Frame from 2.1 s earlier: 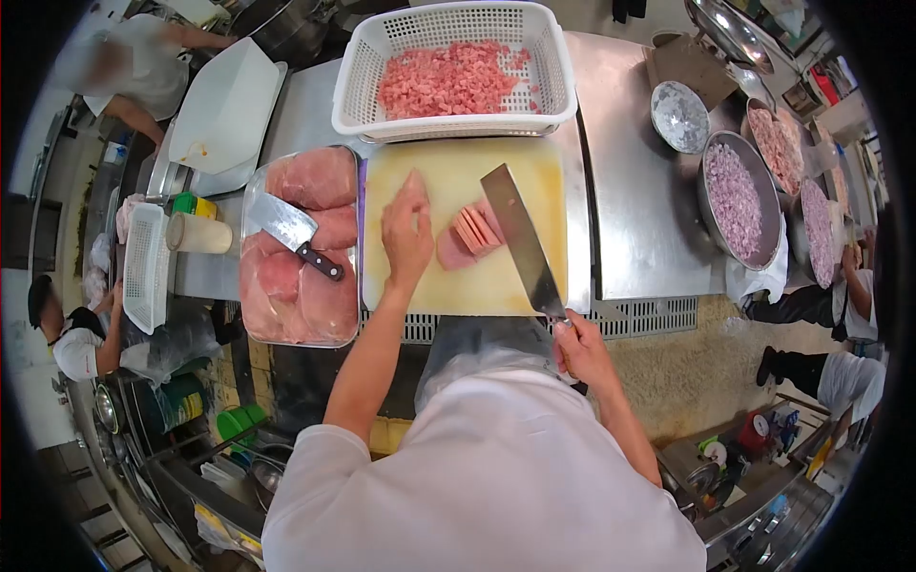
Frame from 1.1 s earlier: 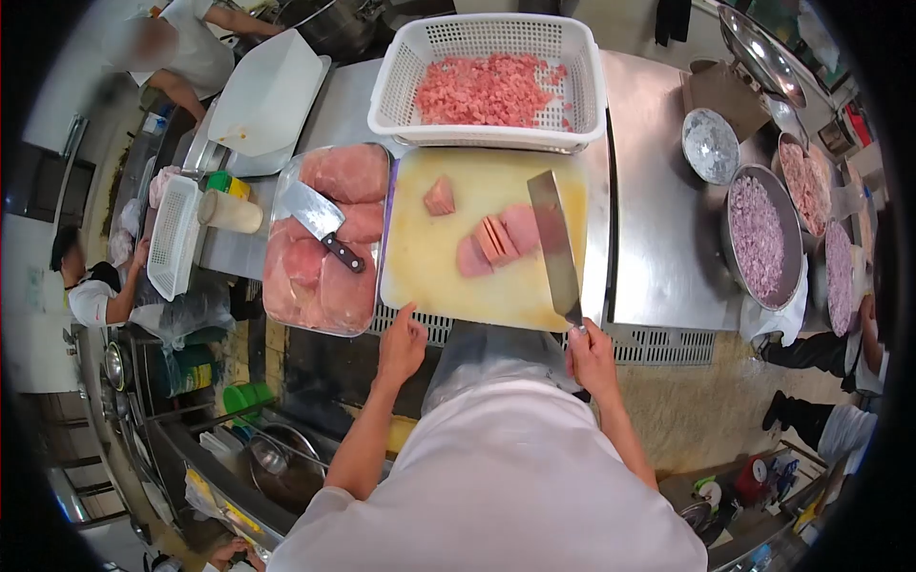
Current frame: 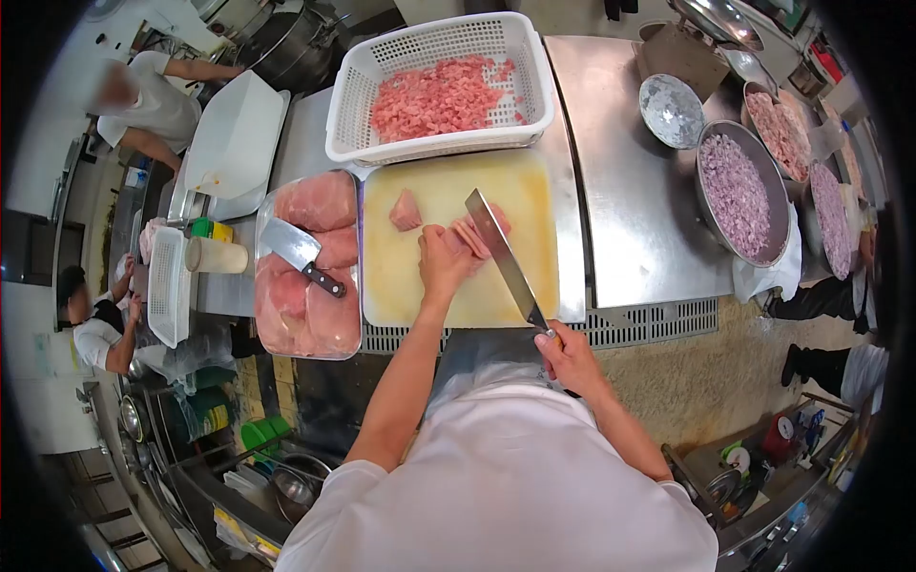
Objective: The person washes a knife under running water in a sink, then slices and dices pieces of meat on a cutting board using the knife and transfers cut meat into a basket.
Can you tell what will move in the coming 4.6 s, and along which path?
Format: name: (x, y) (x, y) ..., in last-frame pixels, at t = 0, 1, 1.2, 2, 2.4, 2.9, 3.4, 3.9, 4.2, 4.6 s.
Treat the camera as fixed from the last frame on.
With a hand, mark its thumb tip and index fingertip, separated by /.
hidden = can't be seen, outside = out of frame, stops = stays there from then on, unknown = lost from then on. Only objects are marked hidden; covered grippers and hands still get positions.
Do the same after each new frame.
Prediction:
large cleaver with wooden handle: (505, 260) (518, 251) (544, 249) (544, 249) (543, 247) (532, 244) (517, 249) (500, 255) (511, 247) (510, 245)
pale pink meat slices: (458, 247) (428, 267) (403, 274) stops
bunch of sliced red-pink meat: (474, 235) (474, 235) (474, 235) (499, 236) (488, 241) (439, 236) (457, 242) (470, 246) stops
small rounded piece of meat: (498, 220) (498, 220) (498, 220) (498, 220) (498, 220) (498, 220) (498, 220) (498, 220) (436, 201) (440, 211)
left hand: (470, 249)/(440, 234) (429, 268)/(410, 248) (400, 279)/(392, 254) (479, 245)/(500, 215) (469, 255)/(489, 226) (468, 302)/(488, 278) (449, 276)/(459, 245) (476, 259)/(452, 229) (435, 218)/(434, 201) (439, 203)/(441, 181)
right hand: (536, 340)/(534, 327) (535, 335)/(535, 327) (554, 319)/(550, 319) (556, 316)/(557, 318) (560, 307)/(560, 311) (555, 312)/(561, 305) (540, 304)/(549, 292) (525, 316)/(533, 307) (535, 312)/(534, 307) (531, 309)/(532, 308)

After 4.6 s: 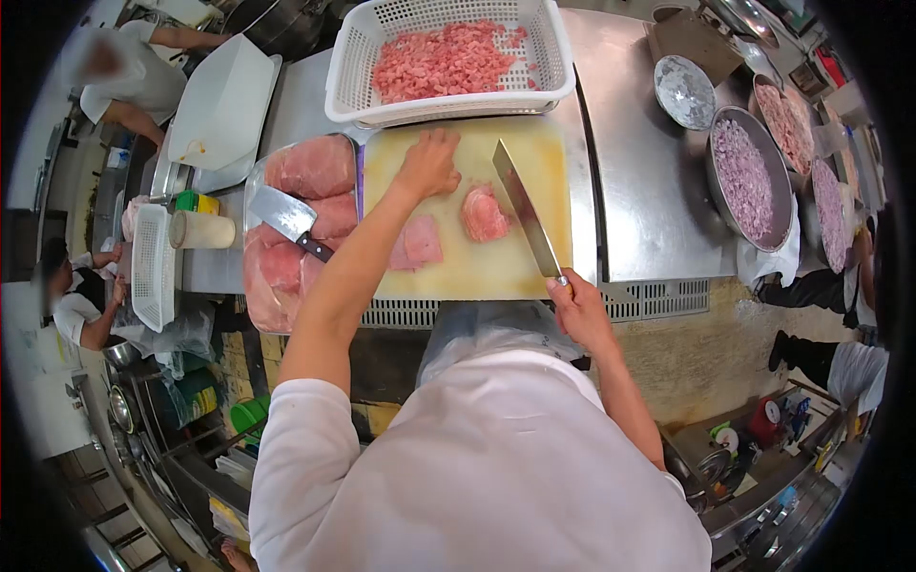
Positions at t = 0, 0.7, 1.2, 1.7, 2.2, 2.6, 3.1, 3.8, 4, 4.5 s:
large cleaver with wooden handle: (528, 213) (526, 212) (524, 212) (508, 221) (515, 213) (508, 207) (478, 167) (486, 202) (467, 174) (456, 170)
small rounded piece of meat: (445, 177) (416, 177) hidden hidden hidden hidden hidden hidden hidden hidden
left hand: (448, 168)/(450, 145) (406, 179)/(405, 169) (458, 211)/(443, 168) (495, 208)/(463, 181) (483, 213)/(486, 196) (484, 211)/(486, 195) (484, 213)/(482, 194) (482, 216)/(478, 203) stops
right hand: (550, 281)/(548, 280) (547, 280)/(548, 281) (547, 279)/(552, 273) (530, 286)/(537, 278) (544, 287)/(552, 284) (532, 273)/(546, 282) (501, 223)/(517, 233) (517, 263)/(534, 267) (493, 229)/(510, 233) (481, 215)/(496, 199)

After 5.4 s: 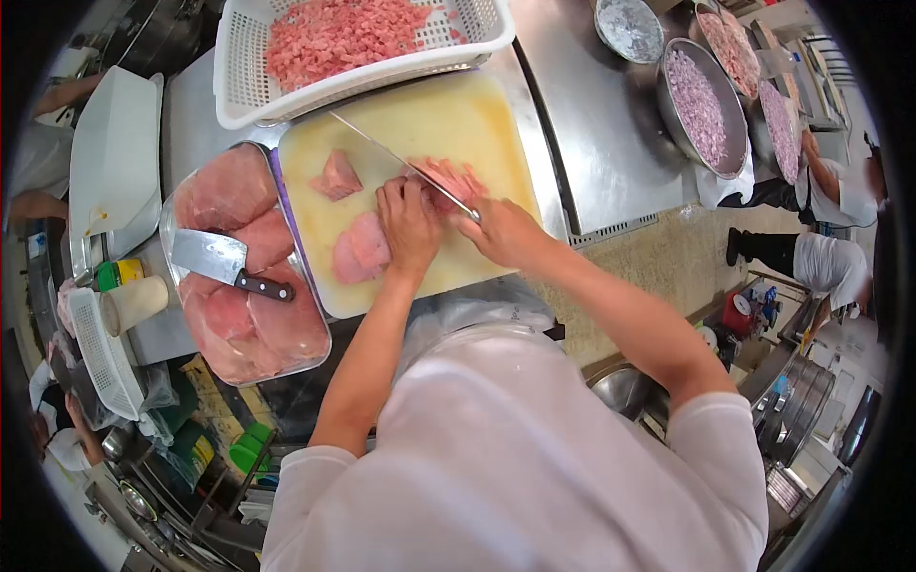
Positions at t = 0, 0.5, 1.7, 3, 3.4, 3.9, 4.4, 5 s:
large cleaver with wooden handle: (406, 166) (437, 178) (420, 185) (411, 188) (396, 172) (395, 182) (394, 178) (524, 162)
left hand: (424, 192)/(420, 182) (424, 196)/(417, 187) (419, 192)/(416, 189) (417, 207)/(414, 201) (414, 207)/(413, 199) (412, 210)/(411, 205) (411, 211)/(411, 205) (449, 168)/(437, 149)
right hand: (451, 219)/(465, 201) (495, 249)/(512, 242) (463, 243)/(479, 230) (465, 252)/(475, 236) (451, 223)/(464, 212) (450, 244)/(463, 234) (441, 231)/(450, 217) (542, 234)/(552, 244)

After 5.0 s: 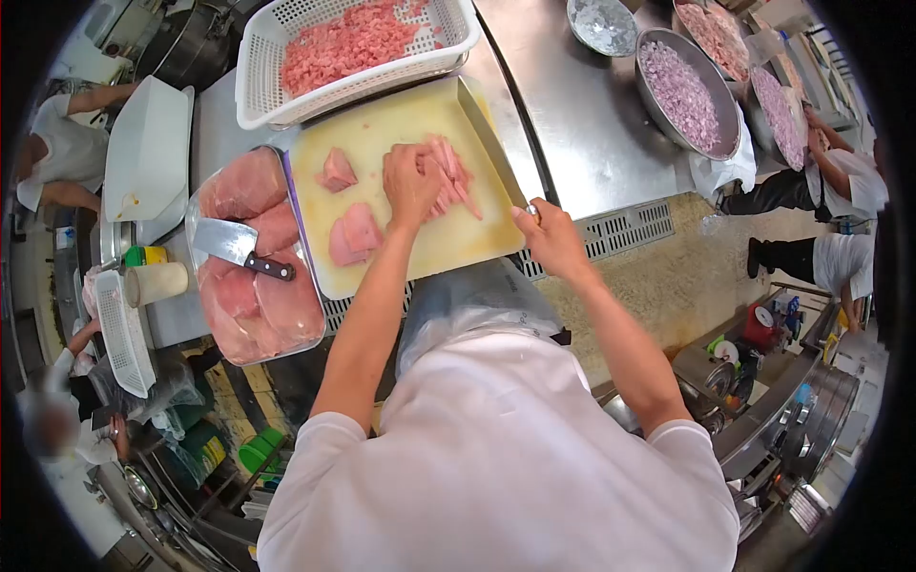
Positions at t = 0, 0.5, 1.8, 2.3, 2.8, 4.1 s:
large cleaver with wooden handle: (492, 147) (440, 175) (495, 152) (490, 155) (487, 150) (506, 145)
bunch of sliced red-pink meat: (445, 174) (422, 161) (423, 183) stops
left hand: (430, 160)/(421, 145) (426, 174)/(407, 139) (399, 231)/(390, 230) (340, 232)/(315, 223) (360, 240)/(323, 221) (419, 140)/(422, 130)
right hand: (513, 212)/(527, 225) (414, 253)/(429, 252) (519, 226)/(524, 220) (513, 228)/(520, 220) (512, 220)/(518, 213) (518, 220)/(524, 218)

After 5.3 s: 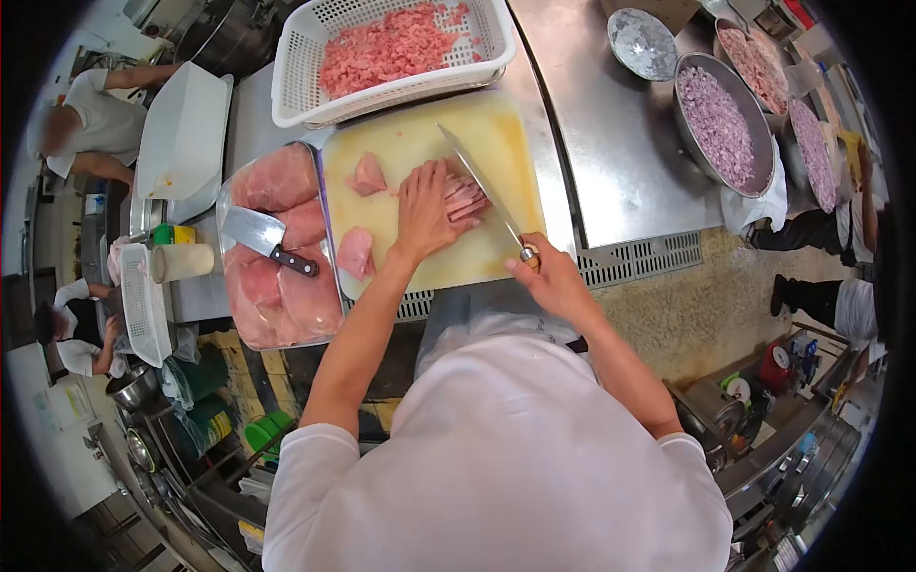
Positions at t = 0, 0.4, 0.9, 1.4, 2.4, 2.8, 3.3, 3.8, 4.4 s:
large cleaver with wooden handle: (485, 190) (494, 183) (491, 182) (491, 179) (486, 181) (484, 183) (472, 172) (449, 152) (461, 167)
left hand: (471, 221)/(445, 159) (473, 236)/(445, 168) (485, 224)/(452, 167) (475, 256)/(479, 196) (476, 210)/(445, 163) (468, 203)/(451, 170) (462, 187)/(456, 172) (466, 191)/(455, 169) (461, 185)/(453, 172)
right hand: (511, 260)/(522, 242) (518, 248)/(524, 247) (519, 247)/(524, 247) (518, 244)/(525, 244) (522, 243)/(526, 239) (522, 243)/(530, 235) (515, 227)/(525, 220) (490, 202)/(506, 207) (488, 212)/(504, 226)

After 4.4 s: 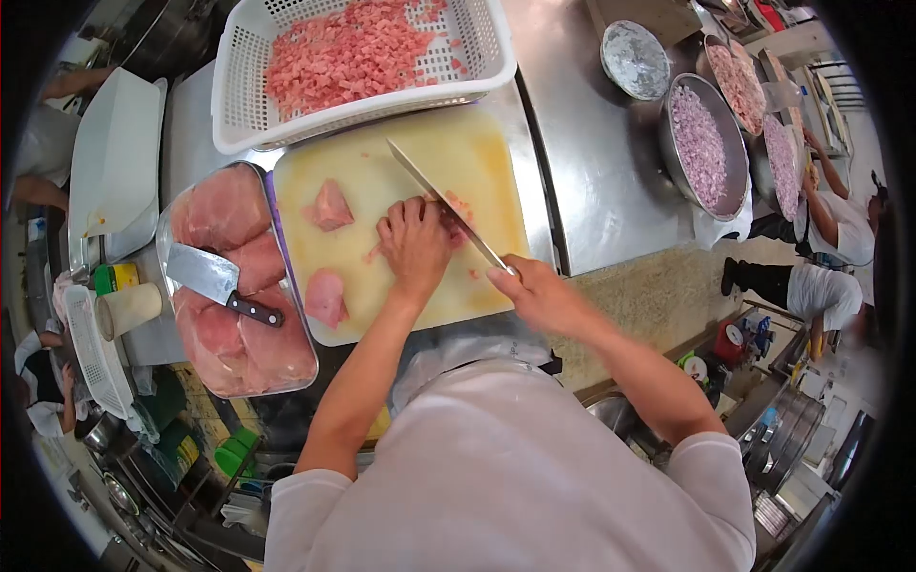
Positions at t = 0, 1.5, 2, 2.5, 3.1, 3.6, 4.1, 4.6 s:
large cleaver with wooden handle: (448, 206) (445, 204) (435, 204) (449, 211) (471, 241) (454, 221) (447, 214) (444, 200)
left hand: (442, 218)/(432, 204) (434, 224)/(428, 214) (430, 220)/(426, 208) (462, 260)/(426, 214) (440, 224)/(430, 203) stops
right hand: (485, 263)/(495, 269) (495, 265)/(500, 258) (487, 258)/(494, 259) (495, 277)/(500, 267) (515, 318)/(517, 303) (486, 289)/(488, 293) (470, 288)/(471, 297) (457, 274)/(456, 281)

